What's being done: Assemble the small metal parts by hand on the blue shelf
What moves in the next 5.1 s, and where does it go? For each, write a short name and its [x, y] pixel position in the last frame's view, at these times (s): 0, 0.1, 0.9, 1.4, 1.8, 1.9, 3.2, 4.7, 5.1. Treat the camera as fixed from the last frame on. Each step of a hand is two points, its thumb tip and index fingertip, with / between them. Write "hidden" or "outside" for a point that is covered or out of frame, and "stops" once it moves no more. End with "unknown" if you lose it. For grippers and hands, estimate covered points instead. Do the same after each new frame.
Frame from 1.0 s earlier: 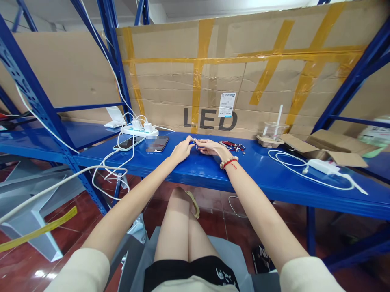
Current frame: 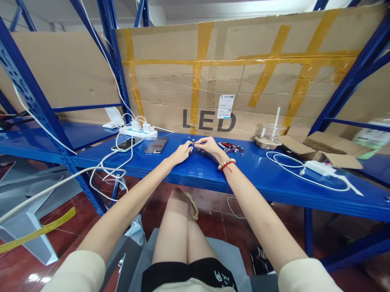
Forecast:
right hand: [193, 145]/[193, 144] [193, 145]/[193, 145] [191, 141]/[192, 143] [190, 140]/[192, 144] [192, 138]/[192, 138] [189, 139]/[188, 140] [194, 134]/[185, 140] [207, 128]/[191, 138] [198, 131]/[192, 144]

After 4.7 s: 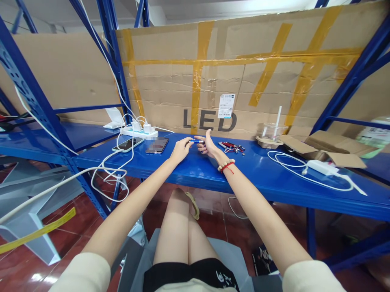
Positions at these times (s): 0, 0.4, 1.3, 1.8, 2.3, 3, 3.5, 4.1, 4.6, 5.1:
left hand: [193, 142]/[195, 142] [194, 145]/[197, 145] [194, 147]/[197, 147] [191, 140]/[193, 148] [184, 136]/[189, 141] [185, 136]/[190, 143] [189, 137]/[192, 146] [185, 137]/[190, 140] [190, 140]/[192, 144] [189, 138]/[192, 142]
right hand: [207, 128]/[192, 138] [198, 131]/[192, 144] [190, 140]/[198, 152] [189, 142]/[201, 150] [189, 144]/[201, 151] [189, 144]/[202, 150] [193, 136]/[202, 148] [190, 142]/[204, 150] stops

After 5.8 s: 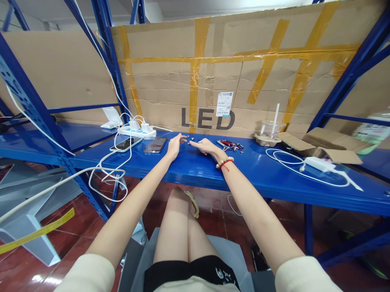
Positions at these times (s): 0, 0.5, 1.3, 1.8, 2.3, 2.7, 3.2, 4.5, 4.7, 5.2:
blue metal tube: [191, 144] [191, 144] [190, 144] [190, 145] [192, 144] [191, 144] [190, 144] [211, 141] stops
right hand: [189, 142]/[202, 149] [189, 142]/[202, 149] [187, 143]/[201, 148] [187, 145]/[201, 148] [188, 142]/[201, 148] [188, 141]/[201, 148] [188, 143]/[201, 148] [210, 141]/[214, 143] [212, 144]/[214, 143] [215, 146]/[215, 144]

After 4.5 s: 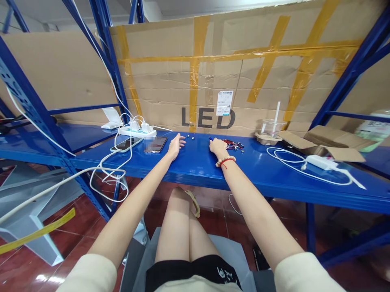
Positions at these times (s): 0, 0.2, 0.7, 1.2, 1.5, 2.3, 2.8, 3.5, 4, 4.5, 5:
right hand: [210, 140]/[214, 143] [213, 143]/[215, 142] [215, 145]/[215, 143] [211, 143]/[212, 143] [215, 143]/[216, 142] [226, 133]/[232, 129] [215, 142]/[215, 141] [214, 141]/[210, 140] [210, 144]/[210, 142] [209, 143]/[211, 142] [212, 142]/[211, 139]

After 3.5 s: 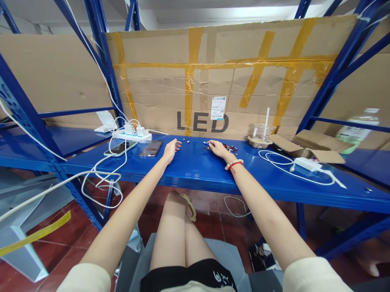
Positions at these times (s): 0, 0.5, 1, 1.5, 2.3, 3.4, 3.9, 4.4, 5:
blue metal tube: [208, 144] [208, 145] [207, 144] [209, 142] [214, 146] [197, 149] hidden hidden hidden
pile of small metal parts: [230, 149] [230, 149] [230, 149] [230, 149] [221, 150] [207, 151] [206, 151] [209, 150] [196, 148]
left hand: [176, 138]/[182, 144] [176, 139]/[182, 144] [176, 138]/[182, 144] [176, 139]/[182, 144] [176, 139]/[182, 145] [184, 145]/[187, 145] [200, 151]/[198, 144] [221, 152]/[214, 144] [205, 147]/[201, 145]
right hand: [209, 144]/[205, 144] [205, 148]/[205, 146] [204, 147]/[206, 145] [207, 146]/[206, 142] [217, 140]/[224, 139] [222, 143]/[228, 142] [203, 139]/[202, 140] [217, 134]/[213, 141] [207, 138]/[205, 139]

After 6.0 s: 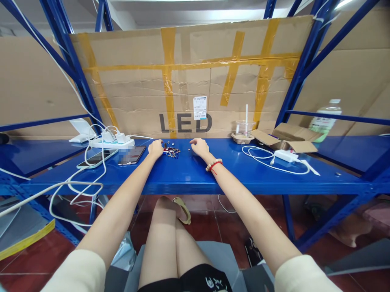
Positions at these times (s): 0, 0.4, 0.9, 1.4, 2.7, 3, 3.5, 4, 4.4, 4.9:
black metal tube: hidden hidden hidden [174, 136] [188, 145] [192, 146] [193, 148] hidden hidden hidden
left hand: [160, 144]/[164, 142] [162, 147]/[165, 147] [168, 144]/[161, 144] [176, 137]/[173, 138] [166, 148]/[164, 148] [167, 148]/[166, 149] [169, 147]/[170, 147] [176, 147]/[179, 147] [173, 144]/[175, 147] [179, 138]/[175, 149]

